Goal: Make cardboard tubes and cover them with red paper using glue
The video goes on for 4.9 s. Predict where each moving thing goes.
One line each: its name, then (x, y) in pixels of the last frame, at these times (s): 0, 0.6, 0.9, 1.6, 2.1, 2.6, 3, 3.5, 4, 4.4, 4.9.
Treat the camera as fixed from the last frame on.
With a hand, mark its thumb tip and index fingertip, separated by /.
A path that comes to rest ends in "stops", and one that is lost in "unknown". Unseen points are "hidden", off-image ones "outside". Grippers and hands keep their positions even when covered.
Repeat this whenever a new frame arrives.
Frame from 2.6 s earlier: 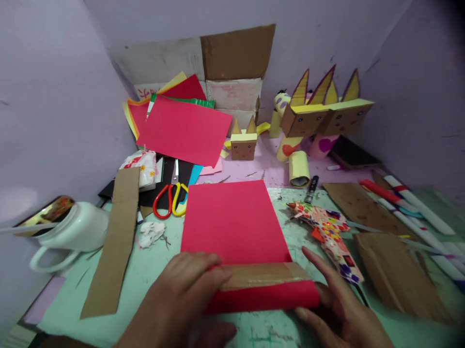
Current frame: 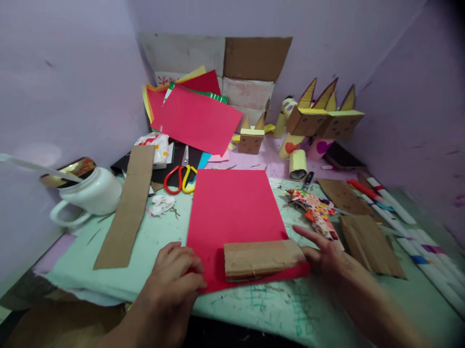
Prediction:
left hand: (194, 281)/(206, 294) (203, 273)/(207, 287) (206, 263)/(207, 278) (204, 267)/(205, 281) (206, 265)/(202, 284) (208, 265)/(200, 282) (204, 270)/(200, 279) (206, 268)/(201, 283) (218, 278)/(219, 288) (219, 271)/(211, 291) (222, 270)/(212, 289)
right hand: (319, 242)/(290, 226) (305, 223)/(274, 237) (288, 275)/(269, 241) (285, 290)/(272, 249) (284, 287)/(271, 250) (284, 295)/(273, 251) (289, 296)/(275, 250) (288, 292)/(276, 251) (287, 288)/(275, 253) (287, 288)/(274, 254) (287, 288)/(276, 258)

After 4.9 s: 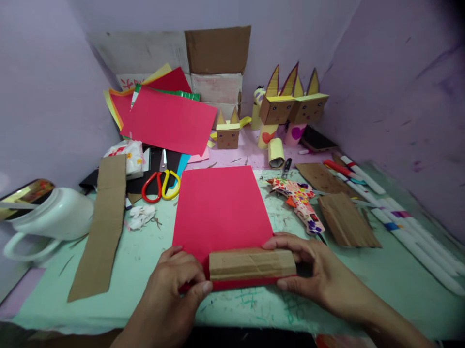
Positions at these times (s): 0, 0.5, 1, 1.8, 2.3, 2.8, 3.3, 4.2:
left hand: (207, 276)/(198, 299) (207, 278)/(198, 302) (205, 278)/(198, 301) (206, 305)/(194, 261) (219, 283)/(200, 241) (221, 284)/(204, 241) (221, 288)/(207, 245) (208, 295)/(205, 250)
right hand: (274, 281)/(261, 252) (279, 284)/(261, 251) (276, 280)/(262, 251) (277, 285)/(263, 249) (277, 287)/(266, 242) (283, 281)/(275, 241) (280, 280)/(273, 241) (280, 285)/(272, 242)

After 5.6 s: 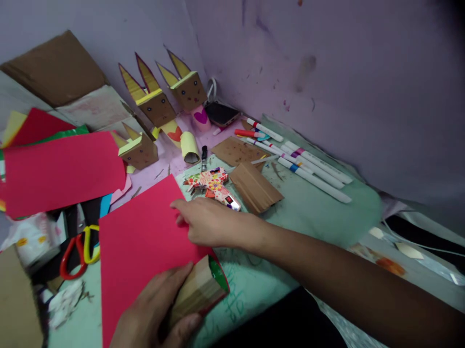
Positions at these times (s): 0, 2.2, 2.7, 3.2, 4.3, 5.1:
brown cardboard tube: (195, 293) (199, 270) (181, 277) (178, 276) (172, 276) (178, 272)
red paper sheet: (149, 253) (141, 266) (149, 261) (145, 262) (141, 265) (146, 263)
floral patterned glue gun: (212, 184) (212, 184) (212, 184) (212, 184) (212, 184) (200, 175)
left hand: (198, 311)/(196, 270) outside unknown
right hand: (191, 226)/(171, 213) (199, 275)/(206, 242) (184, 278)/(188, 252) (184, 279)/(187, 251) (251, 199)/(258, 190) (205, 196)/(210, 183)

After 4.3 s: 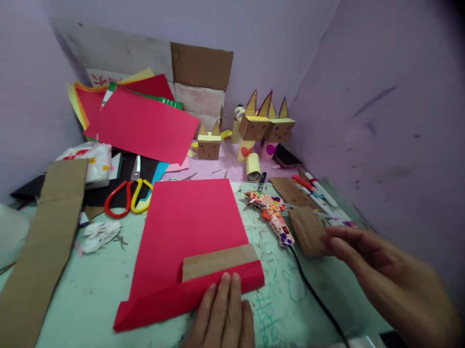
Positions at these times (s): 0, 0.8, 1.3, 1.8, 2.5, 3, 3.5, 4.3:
brown cardboard tube: (219, 264) (221, 263) (222, 262) (221, 260) (226, 256) stops
red paper sheet: (193, 237) (192, 238) (194, 235) (194, 233) (201, 229) stops
floral patterned glue gun: (270, 211) (282, 195) (315, 206) (245, 250) (233, 259) (225, 266) (223, 264) (228, 262)
left hand: (246, 313)/(246, 306) (242, 319)/(242, 306) (248, 314)/(244, 308) (252, 324)/(245, 308) (274, 325)/(259, 309) (270, 324)/(261, 298) (258, 325)/(251, 303) (262, 322)/(251, 297)
right hand: (333, 240)/(326, 235) (283, 214)/(284, 205) (304, 232)/(298, 232) (252, 272)/(242, 247) unknown

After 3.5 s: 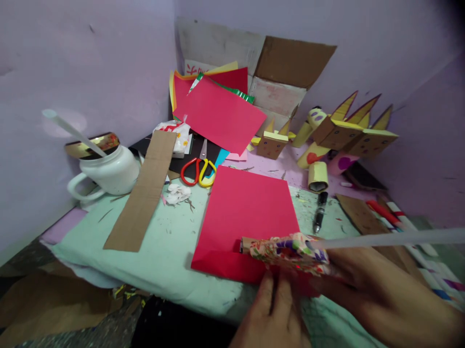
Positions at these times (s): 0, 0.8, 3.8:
left hand: (293, 327)/(287, 305) (298, 327)/(287, 300) (298, 330)/(297, 297)
right hand: (307, 277)/(287, 276) (306, 274)/(290, 262) unknown

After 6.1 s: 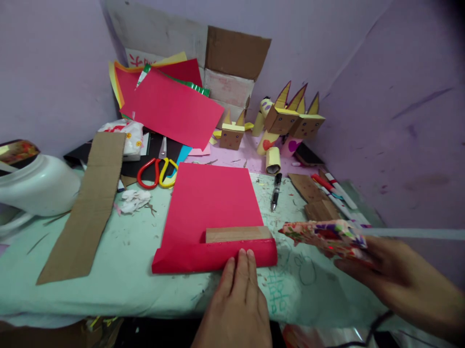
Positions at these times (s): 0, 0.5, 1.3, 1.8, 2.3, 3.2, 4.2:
brown cardboard tube: (238, 235) (237, 236) (237, 236) (239, 234) (245, 231) (243, 230) (241, 226)
red paper sheet: (214, 209) (211, 212) (211, 212) (213, 209) (219, 202) (217, 210) (227, 194)
floral patterned glue gun: (331, 237) (290, 183) (285, 191) stops
left hand: (261, 303)/(255, 276) (253, 293)/(252, 275) (254, 290)/(252, 279) (248, 277)/(247, 279) (215, 250)/(218, 228) (235, 195)/(245, 187) unknown
right hand: (327, 256)/(318, 253) (286, 199)/(288, 198) (296, 241)/(300, 216) (262, 263)/(275, 208) (264, 259)/(278, 204) (263, 258)/(274, 202) (256, 235)/(251, 192)

